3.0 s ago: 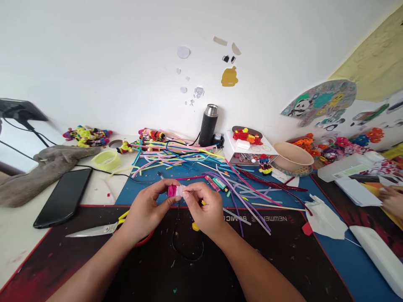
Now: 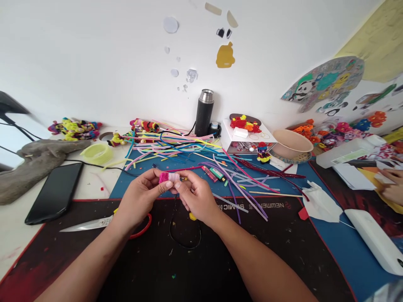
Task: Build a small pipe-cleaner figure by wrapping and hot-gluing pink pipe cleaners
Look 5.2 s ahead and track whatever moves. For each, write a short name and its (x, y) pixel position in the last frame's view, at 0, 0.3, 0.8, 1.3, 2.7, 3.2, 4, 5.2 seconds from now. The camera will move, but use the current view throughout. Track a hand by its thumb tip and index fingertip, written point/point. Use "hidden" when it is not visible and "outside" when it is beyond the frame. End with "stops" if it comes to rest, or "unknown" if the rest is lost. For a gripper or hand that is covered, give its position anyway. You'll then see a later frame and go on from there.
pink and magenta pipe-cleaner figure: (169, 177) (169, 178) (169, 178) (169, 177) (168, 183) (170, 188) (168, 187) (163, 192)
left hand: (177, 180)/(169, 182) (177, 181)/(169, 182) (178, 181)/(171, 184) (178, 182)/(171, 181) (169, 177)/(168, 182) (175, 178)/(167, 188) (175, 190)/(171, 183) (161, 182)/(171, 177)
right hand: (173, 181)/(170, 178) (171, 185)/(170, 179) (173, 187)/(170, 184) (171, 185)/(170, 179) (173, 179)/(173, 187) (168, 184)/(168, 193) (169, 183)/(169, 195) (164, 191)/(157, 204)

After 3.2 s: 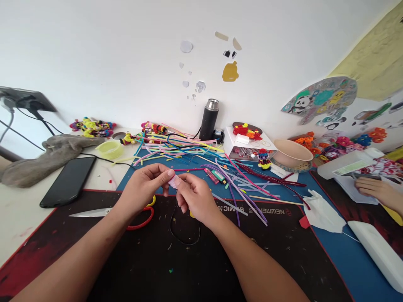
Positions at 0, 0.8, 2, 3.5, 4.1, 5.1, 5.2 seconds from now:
left hand: (180, 170)/(172, 181) (180, 181)/(176, 176) (168, 171)/(176, 171) (176, 176)/(180, 175) (179, 177)/(181, 175) (179, 183)/(180, 168) (179, 181)/(180, 166)
right hand: (174, 176)/(172, 186) (174, 175)/(173, 188) (170, 181)/(161, 195) (173, 180)/(172, 191) (172, 181)/(172, 192) (177, 177)/(169, 182) (177, 177)/(170, 182)

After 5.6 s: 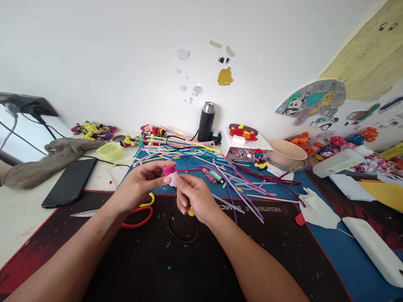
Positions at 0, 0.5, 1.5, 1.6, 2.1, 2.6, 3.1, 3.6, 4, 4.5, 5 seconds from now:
pink and magenta pipe-cleaner figure: (171, 174) (172, 175) (166, 178) (165, 179) (167, 182) (168, 182) (168, 179) (173, 180) (174, 179) (173, 176) (176, 177)
left hand: (174, 177)/(175, 164) (175, 180)/(175, 166) (167, 169)/(172, 172) (167, 170)/(169, 175) (174, 172)/(167, 181) (169, 173)/(172, 175) (174, 180)/(173, 181) (178, 178)/(175, 181) (174, 173)/(177, 174) (176, 178)/(173, 174) (180, 175)/(177, 175)
right hand: (174, 175)/(167, 183) (177, 173)/(181, 192) (172, 177)/(173, 197) (173, 176)/(174, 196) (165, 183)/(160, 191) (165, 183)/(162, 191) (166, 183)/(167, 192) (169, 182)/(174, 197) (169, 179)/(170, 192) (167, 184)/(169, 183) (171, 183)/(174, 187)

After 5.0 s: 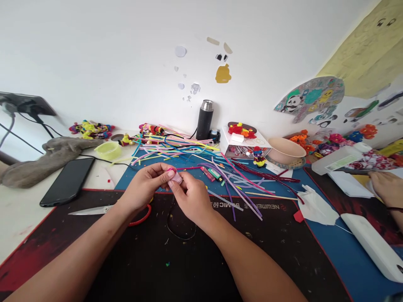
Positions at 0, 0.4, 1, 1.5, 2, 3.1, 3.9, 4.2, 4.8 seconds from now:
left hand: (178, 173)/(176, 174) (176, 173)/(174, 173) (178, 175)/(175, 174) (170, 170)/(172, 168) (169, 170)/(171, 167) (171, 170)/(176, 174) (171, 174)/(175, 169) (175, 178)/(178, 168) (182, 174)/(183, 169)
right hand: (170, 181)/(172, 185) (167, 183)/(172, 186) (169, 183)/(172, 184) (166, 185)/(168, 183) (166, 187)/(169, 165) (171, 188)/(167, 168) (170, 187)/(170, 165) (172, 186)/(171, 166) (174, 183)/(173, 166)

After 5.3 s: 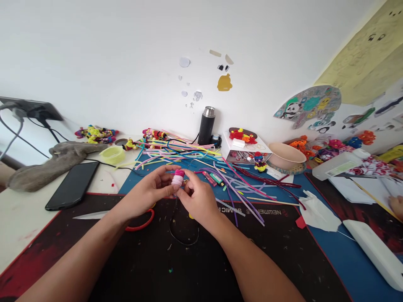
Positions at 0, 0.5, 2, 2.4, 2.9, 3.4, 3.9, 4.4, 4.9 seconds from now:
pink and magenta pipe-cleaner figure: (178, 178) (172, 172) (179, 177) (178, 177) (178, 175) (170, 168) (165, 164) (153, 156) (141, 149)
left hand: (184, 186)/(184, 171) (177, 170)/(172, 171) (177, 184)/(181, 175) (178, 182)/(181, 174) (178, 179)/(178, 173) (174, 172)/(171, 169) (168, 165)/(166, 165) (155, 158)/(154, 157) (142, 151)/(139, 153)
right hand: (176, 189)/(178, 171) (178, 179)/(177, 170) (186, 171)/(187, 180) (184, 173)/(185, 179) (183, 174)/(183, 175) (190, 170)/(189, 176) (224, 179)/(226, 186) (215, 191)/(216, 198) (191, 169)/(191, 173)

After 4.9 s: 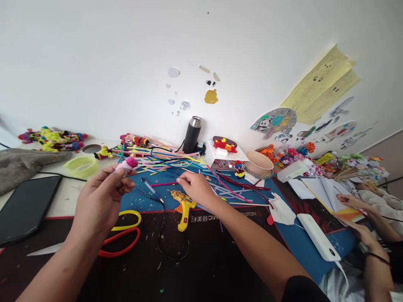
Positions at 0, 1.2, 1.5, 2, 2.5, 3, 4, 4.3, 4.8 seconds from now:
pink and magenta pipe-cleaner figure: (127, 165) (121, 164) (119, 162) (122, 163) (122, 164) (124, 165) (128, 166) (132, 167) (135, 166)
short pale pink pipe cleaner: hidden hidden hidden hidden hidden hidden (146, 154) (157, 133) (147, 154)
left hand: (129, 168)/(124, 170) (117, 165)/(119, 170) (115, 164)/(117, 171) (119, 164)/(122, 170) (119, 163)/(122, 170) (119, 164)/(123, 170) (126, 164)/(129, 171) (130, 167)/(133, 171) (132, 168)/(136, 166)
right hand: (178, 179)/(178, 183) (159, 174)/(158, 176) (155, 164)/(154, 163) (154, 162)/(154, 163) (154, 161)/(154, 164) (151, 166)/(156, 172) (148, 156)/(148, 158) (156, 136)/(156, 141) (148, 158)/(149, 161)

